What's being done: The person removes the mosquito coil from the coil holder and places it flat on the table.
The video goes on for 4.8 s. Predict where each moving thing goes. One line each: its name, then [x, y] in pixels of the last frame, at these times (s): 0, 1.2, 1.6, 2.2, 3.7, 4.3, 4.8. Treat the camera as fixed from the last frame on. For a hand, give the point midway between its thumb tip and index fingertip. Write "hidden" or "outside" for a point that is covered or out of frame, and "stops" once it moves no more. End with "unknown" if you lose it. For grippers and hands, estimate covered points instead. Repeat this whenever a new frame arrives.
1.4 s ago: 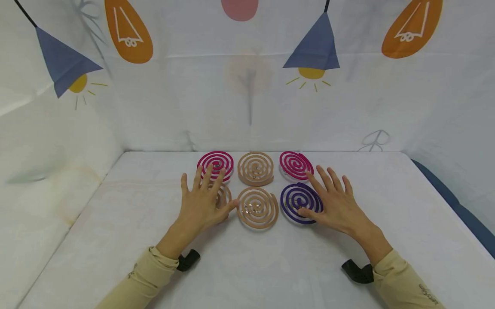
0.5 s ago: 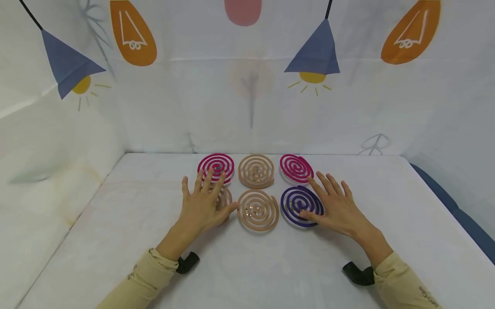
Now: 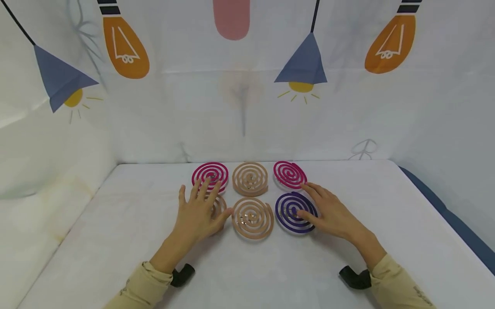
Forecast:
left hand: [225, 198] [264, 209] [269, 209] [276, 210] [281, 209] stops
right hand: [302, 201] [301, 209] [301, 209] [303, 211] [311, 210] stops

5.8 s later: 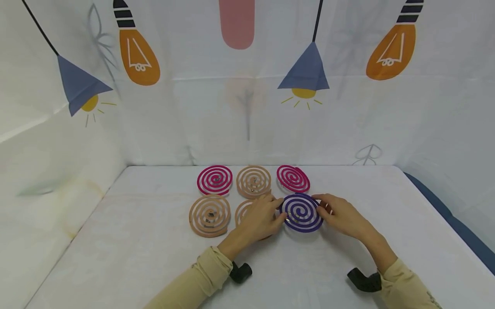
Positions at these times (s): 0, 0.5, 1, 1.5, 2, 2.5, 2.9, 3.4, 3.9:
purple mosquito coil: [302, 213] [305, 211] [308, 211] [311, 209] [314, 208] [318, 207] [321, 207] [325, 208] [327, 208]
left hand: [287, 211] [290, 210] [293, 209] [296, 208] [299, 208] [302, 206] [305, 209] [310, 209] [311, 211]
right hand: [318, 206] [321, 204] [324, 203] [328, 201] [331, 200] [334, 198] [338, 199] [341, 200] [343, 201]

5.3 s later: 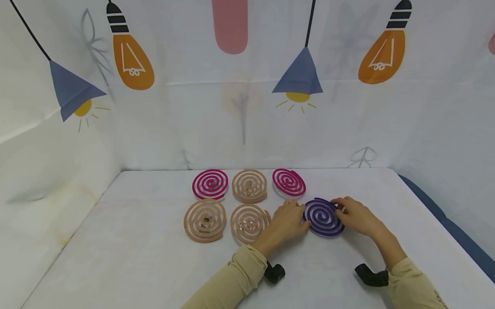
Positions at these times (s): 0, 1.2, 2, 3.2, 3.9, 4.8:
left hand: [308, 220] [307, 222] [307, 218] [303, 206] [293, 195] [282, 185]
right hand: [337, 210] [333, 212] [332, 213] [332, 208] [327, 202] [317, 193]

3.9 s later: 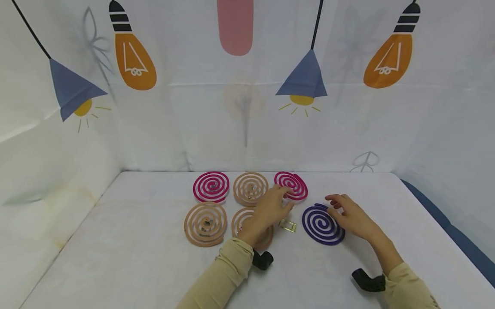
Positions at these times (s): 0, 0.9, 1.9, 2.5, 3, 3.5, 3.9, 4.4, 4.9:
left hand: [295, 199] [284, 189] [281, 184] [281, 185] [281, 187] [281, 187] [282, 186] [280, 183] [276, 180]
right hand: [330, 206] [320, 198] [310, 181] stops

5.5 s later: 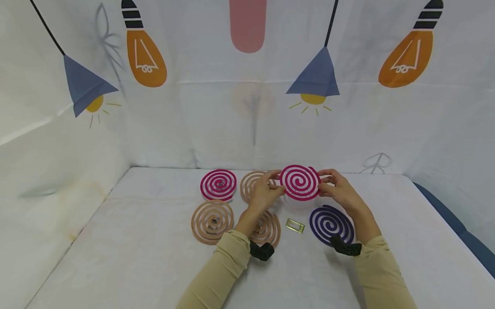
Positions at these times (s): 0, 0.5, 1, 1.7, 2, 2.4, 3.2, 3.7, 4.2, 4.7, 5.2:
pink mosquito coil: [299, 183] [302, 186] [305, 190] [309, 196] [312, 200] [314, 201] [319, 206] [322, 208] [324, 212] [327, 215] [329, 218]
left hand: [284, 180] [283, 181] [288, 183] [292, 189] [296, 192] [299, 196] [304, 200] [307, 203] [310, 207] [312, 210] [316, 215]
right hand: [320, 180] [322, 179] [324, 181] [327, 187] [329, 191] [331, 193] [334, 197] [335, 198] [338, 201] [340, 204] [342, 206]

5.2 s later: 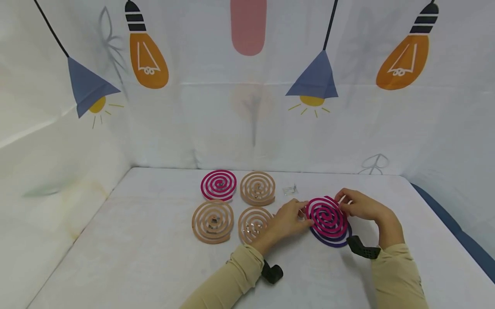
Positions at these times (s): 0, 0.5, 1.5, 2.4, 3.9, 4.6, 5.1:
left hand: [315, 215] [318, 220] [317, 225] [316, 225] [306, 215] [281, 213] [272, 214]
right hand: [340, 206] [343, 210] [344, 212] [342, 212] [319, 197] [298, 205] [291, 208]

